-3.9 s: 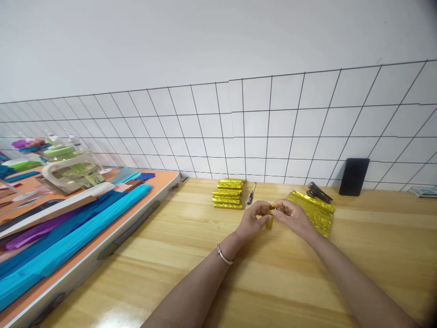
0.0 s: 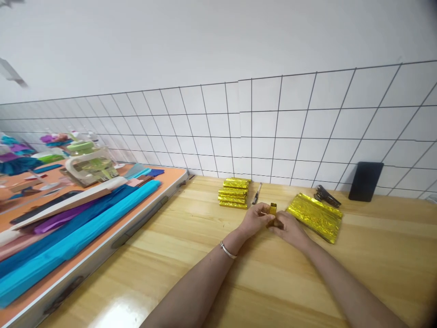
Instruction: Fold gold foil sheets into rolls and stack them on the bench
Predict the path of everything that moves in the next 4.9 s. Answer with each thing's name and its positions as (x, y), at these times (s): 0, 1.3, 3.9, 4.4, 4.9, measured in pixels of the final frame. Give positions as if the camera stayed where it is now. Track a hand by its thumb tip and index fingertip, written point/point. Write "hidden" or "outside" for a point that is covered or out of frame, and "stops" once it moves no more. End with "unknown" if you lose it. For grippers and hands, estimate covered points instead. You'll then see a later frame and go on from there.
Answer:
folded gold foil roll: (272, 215) (239, 182) stops
gold foil sheet with brown paper backing: (315, 216) (315, 216) (313, 212) (319, 219) (353, 191)
left hand: (275, 217)/(271, 213) (235, 185)/(235, 179) (273, 234)/(275, 235) (273, 235)/(274, 235) (273, 234)/(273, 223)
right hand: (271, 228)/(273, 224) (273, 226)/(270, 218) (300, 221)/(302, 209) (311, 209)/(316, 217) (353, 183)/(343, 181)

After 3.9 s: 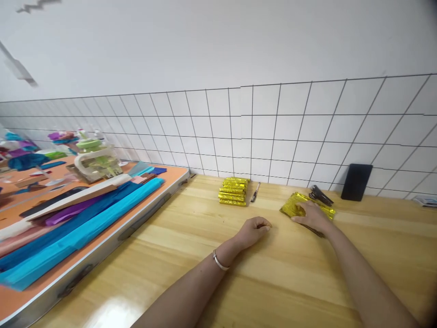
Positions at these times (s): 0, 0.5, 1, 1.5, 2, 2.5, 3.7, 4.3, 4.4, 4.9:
gold foil sheet with brown paper backing: (306, 209) (310, 214) (337, 188) (280, 239) (275, 240) (273, 247) (267, 254) (263, 250) stops
left hand: (269, 228)/(271, 229) (269, 229)/(270, 229) (270, 227)/(270, 218) (265, 219)/(267, 212) (255, 219)/(258, 217) (269, 239)/(268, 239) (259, 237)/(264, 226) (221, 175)/(225, 178) (222, 176)/(226, 178) (224, 171)/(227, 174)
right hand: (295, 217)/(297, 207) (305, 206)/(310, 214) (341, 182)/(333, 180) (274, 221)/(270, 210) (271, 222)/(273, 228) (270, 225)/(270, 224) (256, 235)/(249, 218) (256, 233)/(250, 222) unknown

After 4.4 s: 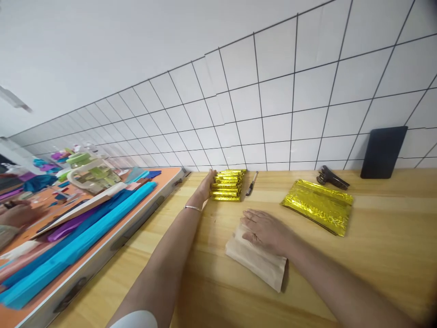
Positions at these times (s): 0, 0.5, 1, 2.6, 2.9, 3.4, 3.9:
gold foil sheet with brown paper backing: (258, 254) (258, 254) (258, 254) (258, 254) (258, 254) (258, 254) (265, 242)
left hand: (211, 170)/(219, 171) (212, 164)/(219, 167) (211, 165)/(212, 162) (260, 170)/(261, 168) (238, 206)/(233, 215) (234, 214)/(233, 216) (237, 259)/(249, 245)

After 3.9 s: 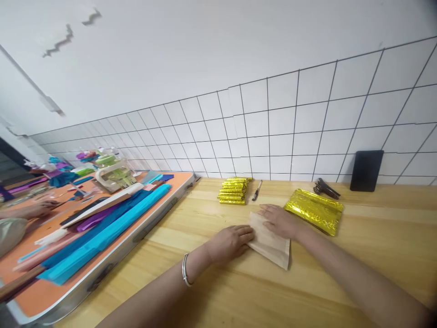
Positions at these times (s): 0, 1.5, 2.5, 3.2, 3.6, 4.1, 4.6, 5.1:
gold foil sheet with brown paper backing: (270, 239) (265, 235) stops
left hand: (248, 249)/(257, 239) (249, 231)/(248, 223) (244, 223)/(243, 225) (242, 223)/(242, 228) (242, 224)/(244, 224) (243, 224)/(243, 220) (242, 223)/(242, 221) (240, 220)/(241, 224)
right hand: (265, 223)/(258, 213) (280, 234)/(285, 234) (279, 228)/(279, 225) (282, 226)/(278, 226) (281, 226)/(279, 228) (282, 225)/(281, 229) (285, 224)/(286, 228) (286, 224)/(286, 230)

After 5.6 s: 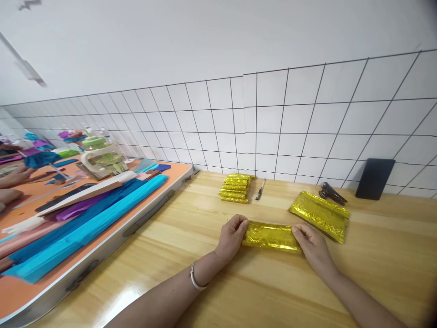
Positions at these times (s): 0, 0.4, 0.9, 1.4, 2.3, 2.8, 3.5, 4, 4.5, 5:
left hand: (247, 222)/(247, 227) (246, 227)/(247, 231) (259, 243)/(258, 243) (265, 248)/(263, 240) (269, 276)/(277, 242) (257, 280)/(260, 240) (269, 270)/(270, 236) (268, 271)/(264, 247) (261, 256)/(263, 251) (246, 253)/(253, 247)
right hand: (295, 229)/(296, 238) (292, 234)/(295, 240) (291, 234)/(294, 239) (292, 235)/(291, 233) (263, 265)/(261, 236) (271, 263)/(268, 234) (270, 265)/(267, 237) (266, 260)/(267, 237) (271, 255)/(267, 238) (289, 258)/(282, 242)

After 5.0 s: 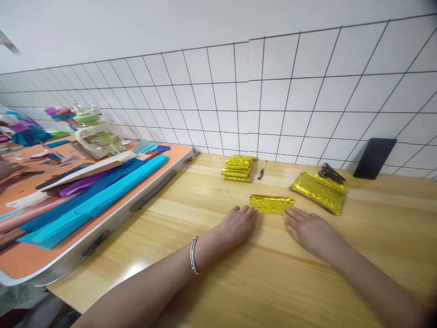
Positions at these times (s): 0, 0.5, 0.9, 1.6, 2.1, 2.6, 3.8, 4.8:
left hand: (251, 223)/(257, 218) (250, 218)/(253, 216) (251, 215)/(251, 218) (253, 223)/(254, 223) (265, 223)/(271, 216) (252, 222)/(261, 215) (268, 226)/(271, 221) (270, 225)/(273, 219)
right hand: (291, 228)/(284, 215) (300, 225)/(291, 217) (295, 221)/(292, 217) (279, 228)/(273, 216) (285, 227)/(277, 216) (286, 227)/(278, 217) (304, 215)/(303, 216) (279, 230)/(273, 215)

